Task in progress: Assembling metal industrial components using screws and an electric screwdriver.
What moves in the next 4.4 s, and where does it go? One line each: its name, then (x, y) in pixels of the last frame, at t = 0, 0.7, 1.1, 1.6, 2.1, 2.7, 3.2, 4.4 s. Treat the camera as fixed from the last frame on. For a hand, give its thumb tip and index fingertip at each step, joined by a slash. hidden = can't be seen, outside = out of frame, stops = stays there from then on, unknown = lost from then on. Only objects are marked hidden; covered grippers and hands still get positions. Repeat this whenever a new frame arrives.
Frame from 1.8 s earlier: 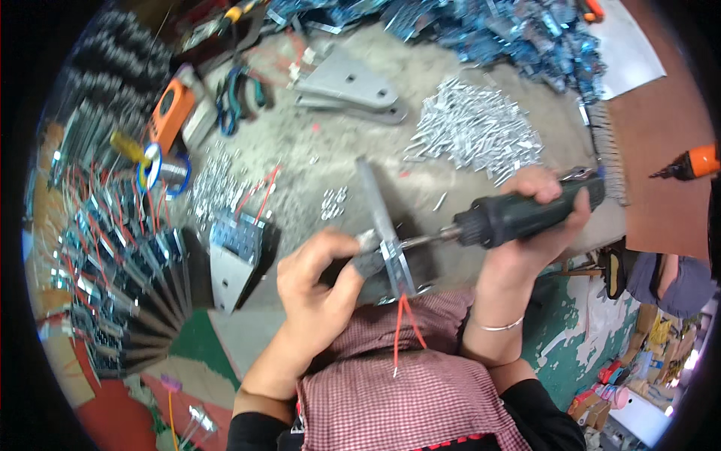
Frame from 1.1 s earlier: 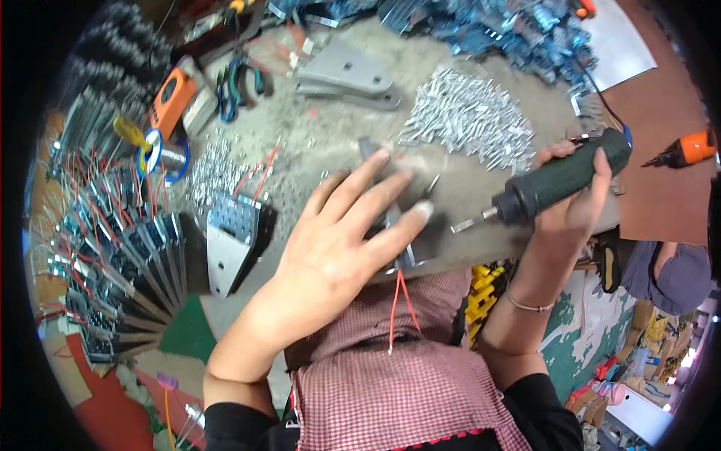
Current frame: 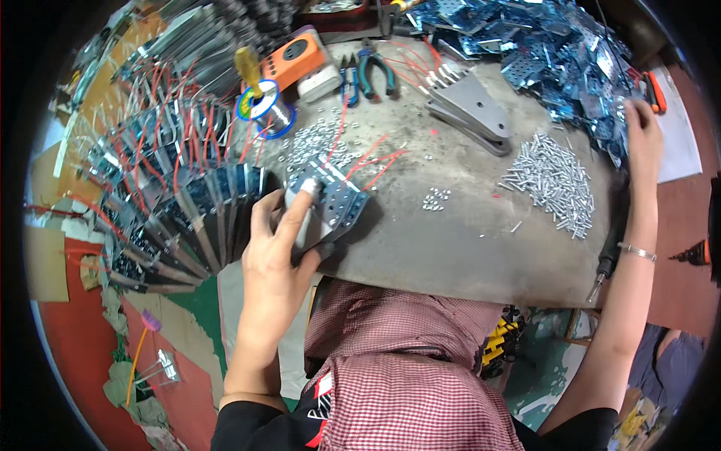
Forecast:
triangular metal heater with red wires: (320, 212) (309, 221) stops
triangular metal heater with red wires: (471, 101) (478, 216) (475, 310) (434, 259) (442, 249) (472, 261) (478, 275) (511, 237)
perforated metal cover plate: hidden (466, 296) (496, 270) (448, 219) (457, 199) (488, 209) (499, 218) hidden
left hand: (304, 254)/(303, 189) (468, 213)/(460, 177) (490, 295)/(489, 260) (432, 235)/(428, 199) (438, 231)/(430, 178) (465, 237)/(460, 189) (481, 275)/(477, 214) (488, 45)/(487, 40)
right hand: (619, 108)/(620, 104) (496, 278)/(500, 264) (516, 265)/(518, 250) (504, 182)/(504, 169) (522, 235)/(517, 222) (521, 252)/(525, 241) (496, 246)/(509, 246) (492, 262)/(543, 219)

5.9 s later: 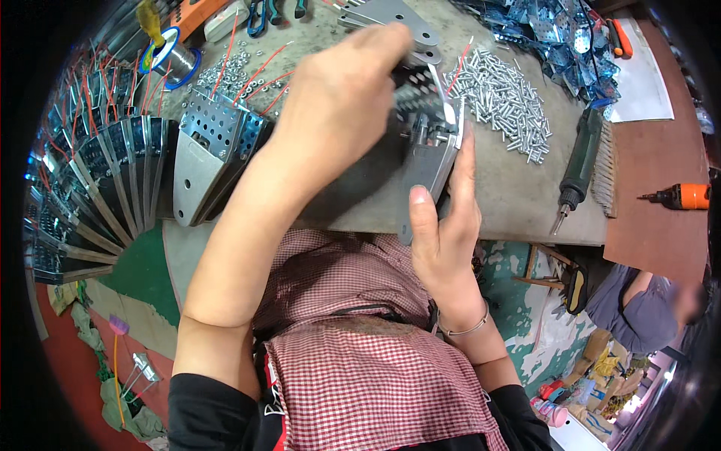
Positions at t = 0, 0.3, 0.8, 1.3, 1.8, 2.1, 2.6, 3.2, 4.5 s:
dark green electric screwdriver: (582, 160) (582, 160) (582, 160) (582, 160) (582, 160) (584, 159) (596, 202) (549, 172) (538, 174)
perforated metal cover plate: (460, 122) (460, 122) (457, 120) (449, 119) (432, 118) (435, 118) (435, 118) (435, 118) (429, 125)
perforated metal cover plate: (419, 96) (424, 114) (421, 108) (425, 114) (413, 110) (413, 116) stops
left hand: (375, 75)/(394, 46) (386, 96)/(404, 68) (382, 89)/(400, 63) (398, 134)/(397, 89) (412, 183)/(401, 121) (325, 147)/(329, 104) (303, 158)/(326, 123) (344, 153)/(359, 126) (383, 158)/(391, 138)
right hand: (412, 190)/(465, 131) (412, 189)/(467, 131) (414, 188)/(468, 129) (402, 194)/(459, 127) (574, 179)/(595, 161) (582, 159)/(602, 148) (635, 192)/(619, 149) (605, 173)/(590, 156) (594, 170)/(576, 152)

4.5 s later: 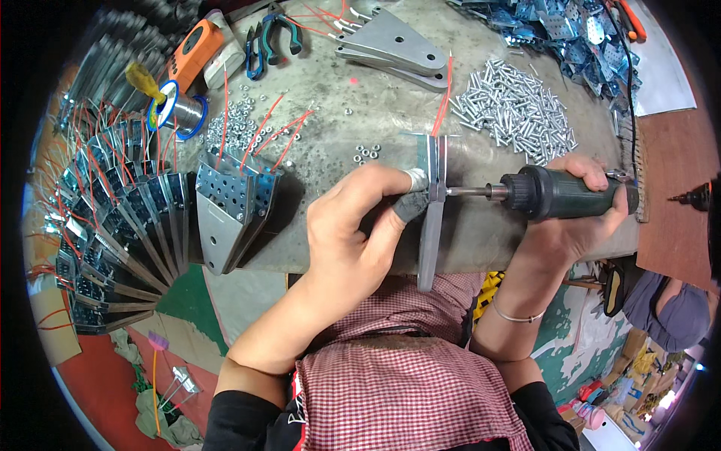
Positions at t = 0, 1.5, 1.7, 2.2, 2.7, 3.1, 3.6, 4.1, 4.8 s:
dark green electric screwdriver: (566, 194) (570, 204) (570, 203) (566, 197) (563, 199) (564, 201) (601, 188) (616, 160) (616, 160)
triangular metal heater with red wires: (434, 209) (438, 186) (440, 182) (440, 182) (436, 184) (432, 183) (434, 195) (221, 204) (204, 227)
perforated metal cover plate: (443, 167) (452, 224) (455, 223) (455, 223) (449, 224) (445, 225) (441, 236) (192, 144) (202, 197)
perforated metal cover plate: (424, 156) (434, 220) (431, 229) (431, 229) (431, 231) (429, 234) (347, 194) (230, 141) hidden
left hand: (399, 202)/(405, 182) (392, 262)/(417, 241) (336, 222)/(358, 187) (382, 213)/(379, 190) (408, 209)/(404, 187) (404, 211)/(399, 196) (390, 201)/(431, 171) (249, 252)/(202, 158) (234, 256)/(147, 224)
right hand: (623, 186)/(605, 166) (630, 197)/(612, 169) (622, 191)/(603, 171) (621, 188)/(601, 171) (620, 191)/(599, 171) (625, 195)/(604, 177) (634, 172)/(612, 153) (595, 70)/(601, 55) (481, 11)/(473, 15)

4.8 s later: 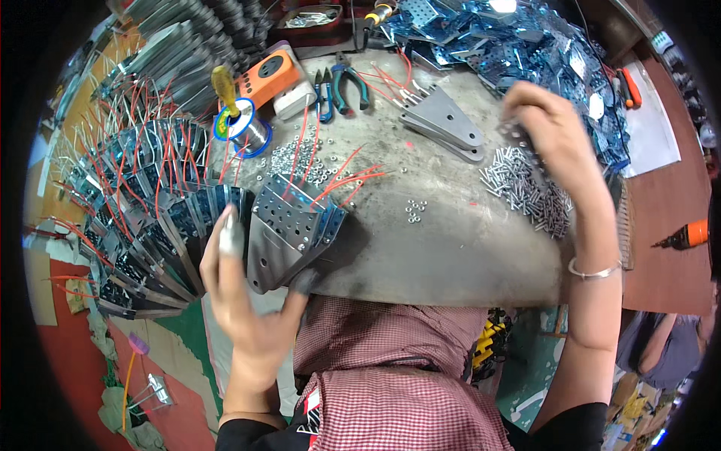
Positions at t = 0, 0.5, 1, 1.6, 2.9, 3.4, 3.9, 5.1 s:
triangular metal heater with red wires: (444, 117) (466, 138) (470, 318) (459, 316) (461, 293) (466, 294) (498, 263) (486, 257)
perforated metal cover plate: (520, 138) (500, 212) (481, 296) (470, 288) (475, 241) (483, 239) (506, 235) (501, 223)
left hand: (295, 274)/(236, 224) (442, 241)/(435, 203) (479, 324)/(483, 276) (466, 303)/(465, 273) (468, 263)/(467, 231) (463, 298)/(461, 242) (506, 162)/(505, 141) (456, 209)/(473, 193)
right hand: (518, 107)/(511, 107) (478, 187)/(501, 176) (476, 282)/(498, 278) (562, 246)/(567, 246) (506, 283)/(508, 264) (481, 274)/(473, 259) (477, 284)/(524, 236) (471, 277)/(510, 230)

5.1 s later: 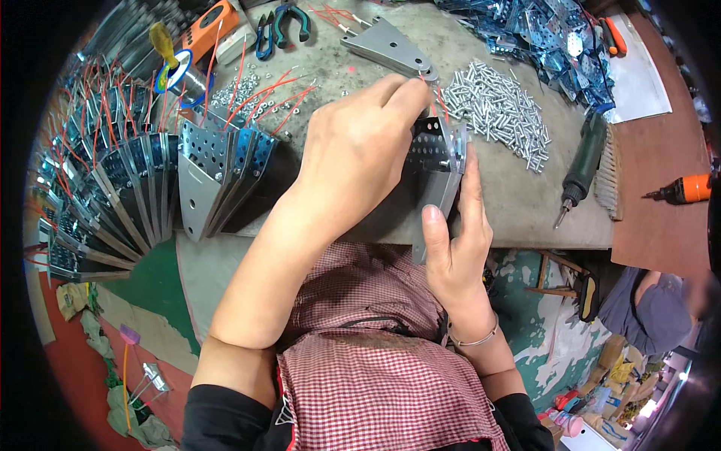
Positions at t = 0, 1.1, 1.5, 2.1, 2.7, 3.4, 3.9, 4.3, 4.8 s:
dark green electric screwdriver: (586, 160) (586, 160) (587, 159) (571, 193) (558, 175) (552, 183) (547, 187) (540, 189) (539, 186)
triangular metal heater with red wires: (444, 186) (425, 186) (434, 184) (443, 192) (420, 185) (422, 187) (421, 193) (413, 193) (399, 190)
perforated metal cover plate: (462, 149) (437, 146) (448, 143) (455, 147) (437, 143) (436, 146) (432, 154) (425, 152) (406, 146)
perforated metal cover plate: (430, 144) (419, 131) (425, 132) (424, 132) (424, 132) (419, 134) (417, 137) (418, 140) (429, 186)
left hand: (398, 128)/(415, 105) (418, 200)/(412, 147) (425, 207)/(411, 145) (322, 174)/(335, 152) (393, 178)/(397, 151) (399, 170)/(399, 149) (398, 172)/(399, 156) (395, 181)/(394, 165) (414, 198)/(389, 151)
right hand: (424, 208)/(469, 153) (515, 198)/(536, 156) (588, 154)/(604, 146) (619, 182)/(603, 168) (614, 169)/(600, 160) (605, 180)/(587, 164) (601, 184)/(582, 164) (599, 188)/(583, 171) (596, 184)/(574, 165)

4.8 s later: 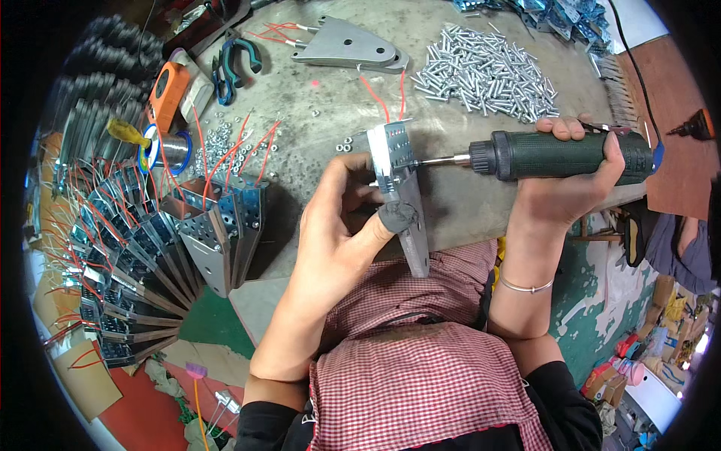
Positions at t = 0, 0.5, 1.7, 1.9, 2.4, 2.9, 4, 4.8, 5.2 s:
dark green electric screwdriver: (554, 156) (576, 149) (560, 153) (558, 154) (558, 156) (620, 118) (607, 109) stops
triangular metal heater with red wires: (403, 197) (460, 201) (422, 173) (419, 173) (418, 175) (409, 189) (186, 273) (186, 264) (186, 264)
triangular metal heater with red wires: (349, 44) (349, 44) (349, 44) (349, 44) (349, 44) (349, 44) (349, 44) (376, 49) (460, 269)
perforated metal cover plate: (397, 149) (490, 205) (448, 207) (445, 208) (440, 213) (430, 217) (182, 249) (173, 248) (173, 248)
perforated metal cover plate: (423, 201) (445, 270) (431, 222) (427, 220) (427, 220) hidden hidden hidden hidden
perforated metal cover plate: hidden hidden hidden hidden hidden hidden (449, 159) (415, 129) (469, 224)
left hand: (413, 212)/(378, 164) (415, 243)/(416, 193) (404, 205)/(396, 183) (402, 201)/(396, 183) (395, 206)/(395, 194) (383, 213)/(416, 169) (230, 275)/(157, 258) (349, 177)/(343, 128) (456, 246)/(453, 199)
right hand: (618, 142)/(589, 122) (631, 136)/(610, 119) (614, 132)/(591, 118) (613, 133)/(590, 118) (619, 136)/(595, 122) (627, 124)/(623, 108) (471, 195)/(470, 164) (422, 106)/(427, 94) (495, 205)/(501, 188)

